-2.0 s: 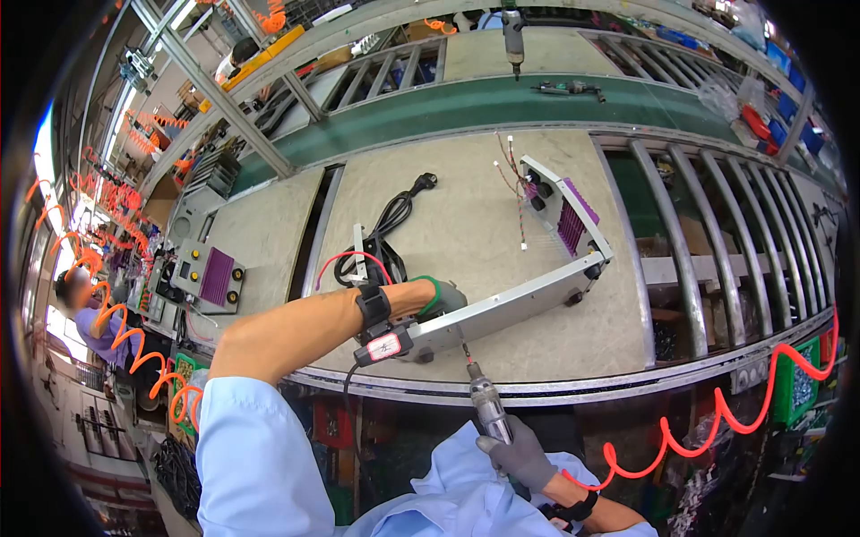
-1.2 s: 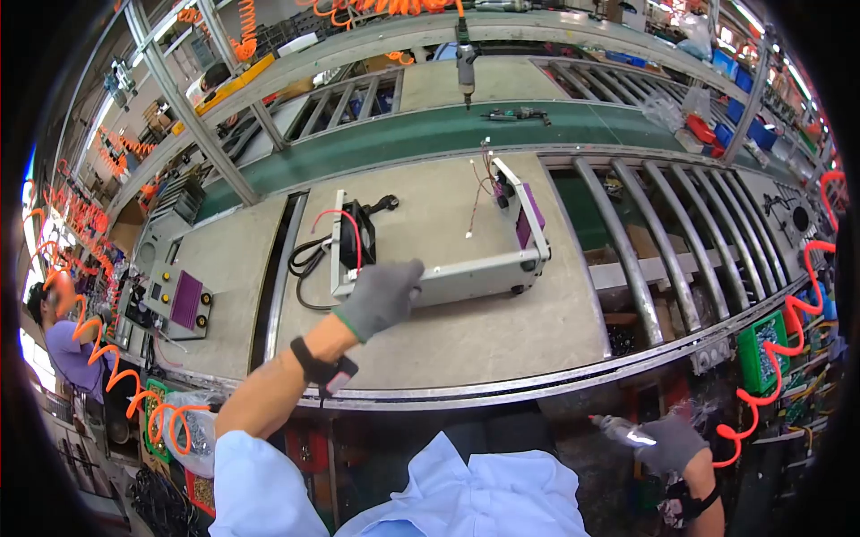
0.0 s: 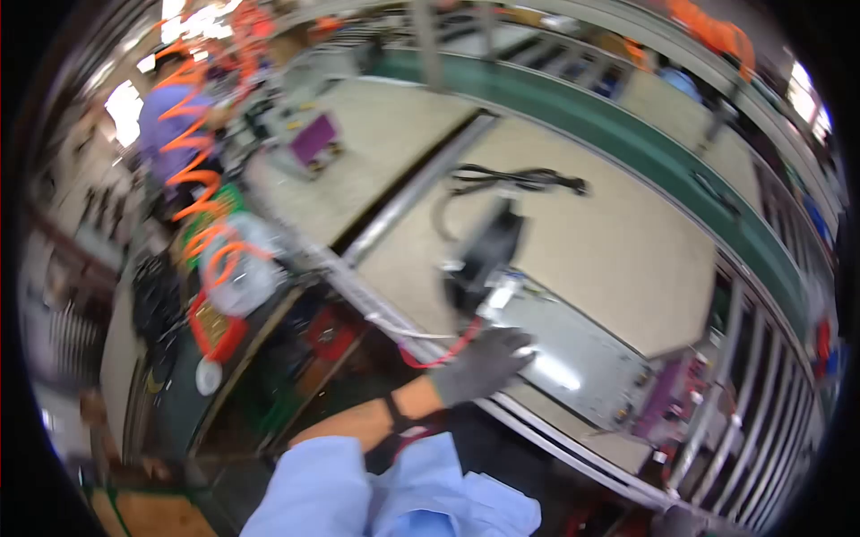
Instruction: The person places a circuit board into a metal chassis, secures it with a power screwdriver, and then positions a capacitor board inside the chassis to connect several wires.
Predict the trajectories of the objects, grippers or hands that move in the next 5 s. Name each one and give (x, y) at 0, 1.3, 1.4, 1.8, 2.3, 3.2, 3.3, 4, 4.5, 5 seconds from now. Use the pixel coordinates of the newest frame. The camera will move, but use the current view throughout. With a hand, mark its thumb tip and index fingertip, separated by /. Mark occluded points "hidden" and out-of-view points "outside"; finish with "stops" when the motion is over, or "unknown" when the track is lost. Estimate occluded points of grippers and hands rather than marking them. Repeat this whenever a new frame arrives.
metal chassis with fan and purple panel: (571, 356) (492, 368) stops
green divider sheet: hidden (269, 535) (267, 531) (269, 529) (233, 525) hidden hidden hidden hidden hidden
circuit board with blue capacitors: hidden hidden hidden hidden hidden (297, 504) (295, 505) (284, 483) (255, 485) (301, 427)
circuit board with blue capacitors: hidden hidden hidden hidden hidden (281, 516) (280, 516) (271, 500) (251, 504) (277, 465)
left hand: (519, 379)/(537, 353) outside (319, 531)/(306, 535) (311, 524)/(296, 524) outside (294, 510)/(284, 511) (292, 503)/(281, 503) (288, 484)/(272, 487) (247, 494)/(246, 498) (272, 470)/(253, 444)
right hand: (655, 521)/(670, 509) (405, 387)/(375, 357) (417, 373)/(387, 343) (424, 365)/(401, 346) (414, 370)/(400, 352) (426, 417)/(406, 403) (441, 435)/(423, 421) (519, 467)/(508, 450) (457, 467)/(446, 449) (329, 430)/(324, 398)

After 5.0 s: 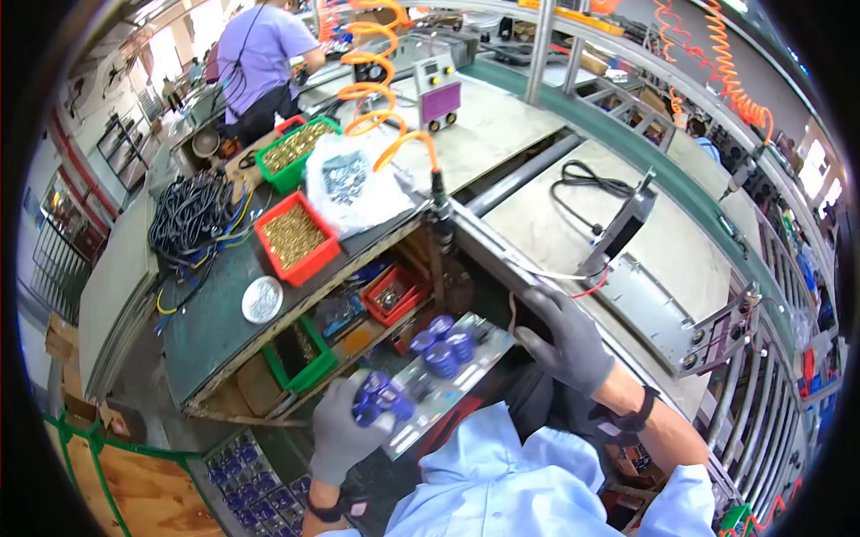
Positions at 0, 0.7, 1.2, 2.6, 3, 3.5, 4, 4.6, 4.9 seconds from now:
metal chassis with fan and purple panel: (652, 309) (652, 309) (652, 309) (652, 309) (679, 284) (667, 298) (673, 303) (663, 303) (664, 303)
circuit board with blue capacitors: (454, 349) (537, 248) (531, 254) (662, 352) (685, 344) (660, 286) (644, 290) stops
circuit board with blue capacitors: (396, 407) (493, 290) (486, 314) (209, 333) stops
left hand: (386, 414)/(366, 377) (500, 298)/(479, 259) (489, 325)/(461, 290) (586, 306)/(577, 264) (601, 286)/(593, 273) (600, 266)/(588, 265) (595, 277)/(587, 263) (592, 279)/(587, 263) (596, 276)/(588, 273)
right hand: (522, 336)/(531, 296) (525, 252)/(538, 217) (516, 271)/(515, 236) (699, 344)/(683, 333) (728, 328)/(705, 315) (659, 275)/(680, 266) (639, 278)/(657, 268) stops

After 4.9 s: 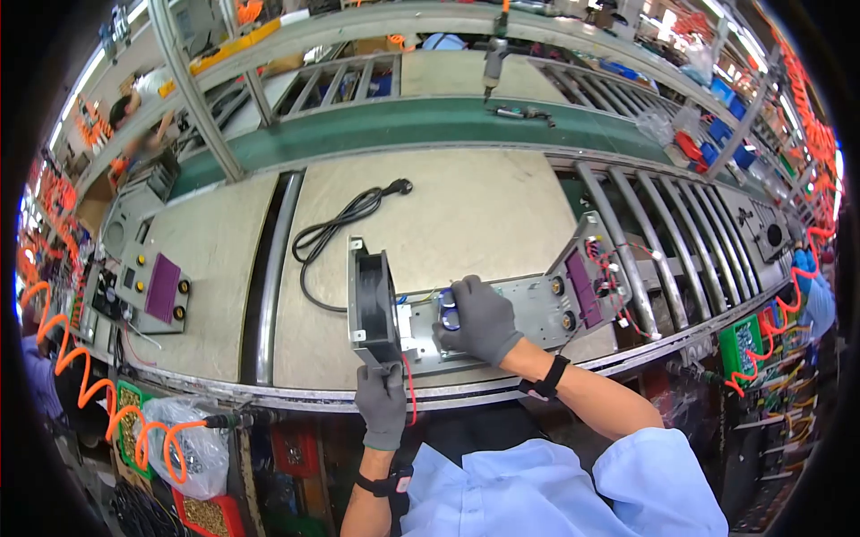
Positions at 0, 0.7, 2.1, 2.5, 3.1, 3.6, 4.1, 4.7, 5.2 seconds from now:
power screwdriver with orange coiled hose: (494, 64) (494, 64) hidden (533, 340) (565, 316) (590, 341) (589, 340) (591, 357) (581, 360)
small white dish of screws: hidden hidden outside outside (481, 420) (506, 392) (503, 380) stops
left hand: (399, 367)/(390, 367) (399, 370)/(393, 365) outside outside (501, 441)/(471, 408) (529, 402)/(505, 373) (529, 400)/(524, 377) (528, 400)/(521, 377) (526, 397)/(515, 372)
right hand: (442, 326)/(457, 292) (585, 112)/(590, 121) (696, 245)/(657, 191) (505, 357)/(502, 341) (531, 328)/(537, 317) (555, 341)/(561, 323) (553, 342)/(562, 329) (547, 363)/(558, 342) (538, 369)/(549, 347)

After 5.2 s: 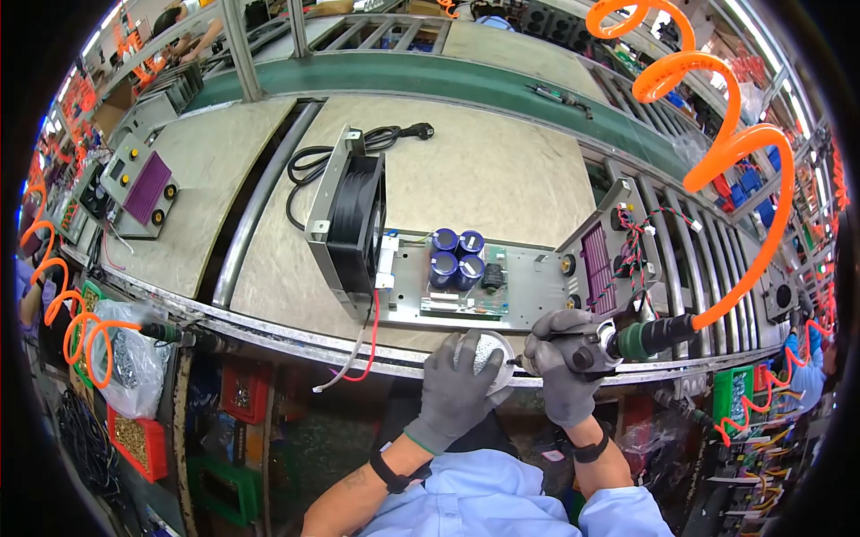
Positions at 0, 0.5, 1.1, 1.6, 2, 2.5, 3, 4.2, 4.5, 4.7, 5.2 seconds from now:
power screwdriver with orange coiled hose: (589, 349) (582, 350) (594, 272) (582, 276) (595, 292) (582, 334) (587, 299) (554, 175) (602, 251) (602, 317) (572, 321)
right hand: (533, 349)/(554, 324) (530, 349)/(552, 323) (547, 266)/(565, 245) (531, 271)/(547, 245) (540, 285)/(554, 268) (533, 328)/(545, 307) (538, 295)/(550, 280) (522, 173)/(530, 168) (546, 238)/(560, 225) (548, 305)/(562, 290) (525, 318)/(539, 295)

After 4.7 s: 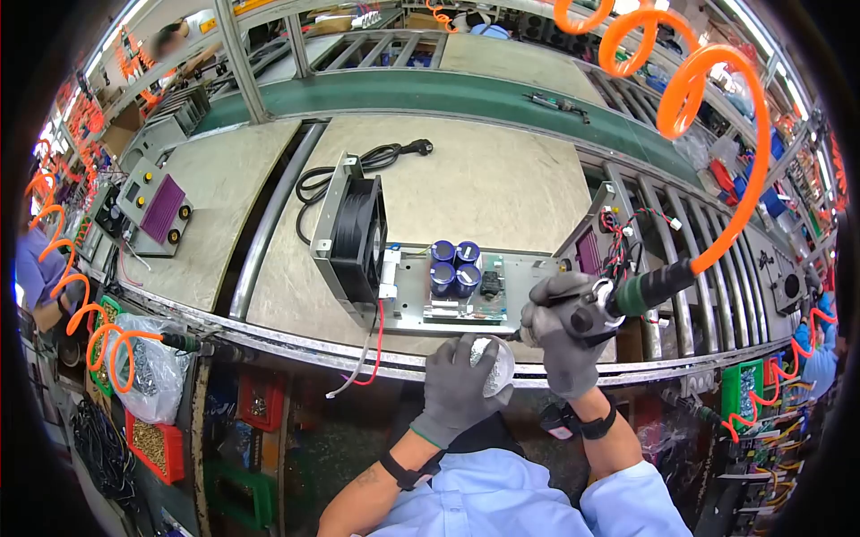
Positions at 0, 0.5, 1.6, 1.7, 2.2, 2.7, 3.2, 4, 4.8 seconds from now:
power screwdriver with orange coiled hose: (585, 317) (562, 323) (423, 259) (421, 259) (559, 319) (568, 323) (544, 315) (416, 173) (485, 80)
small white dish of screws: (488, 364) (488, 366) (471, 368) (471, 367) (485, 366) (489, 365) (488, 367) (487, 369) (480, 367)
right hand: (533, 307)/(545, 292) (516, 320)/(528, 298) (403, 267)/(407, 252) (401, 265)/(406, 250) (518, 311)/(528, 295) (522, 318)/(536, 301) (509, 314)/(517, 296) (409, 181)/(414, 170) (474, 120)/(477, 91)

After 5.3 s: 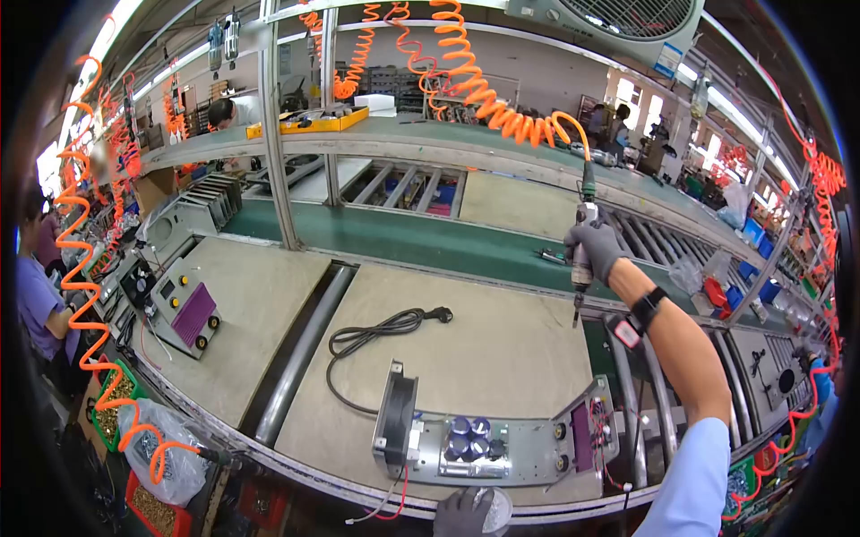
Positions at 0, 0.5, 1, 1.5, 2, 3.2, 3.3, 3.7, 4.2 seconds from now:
metal chassis with fan and purple panel: (493, 450) (493, 450) (493, 450) (493, 450) (493, 450) (473, 449) stops
power screwdriver with orange coiled hose: (585, 248) (565, 228) (551, 214) stops
small white dish of screws: (489, 510) (487, 511) (485, 511) outside outside hidden hidden hidden hidden

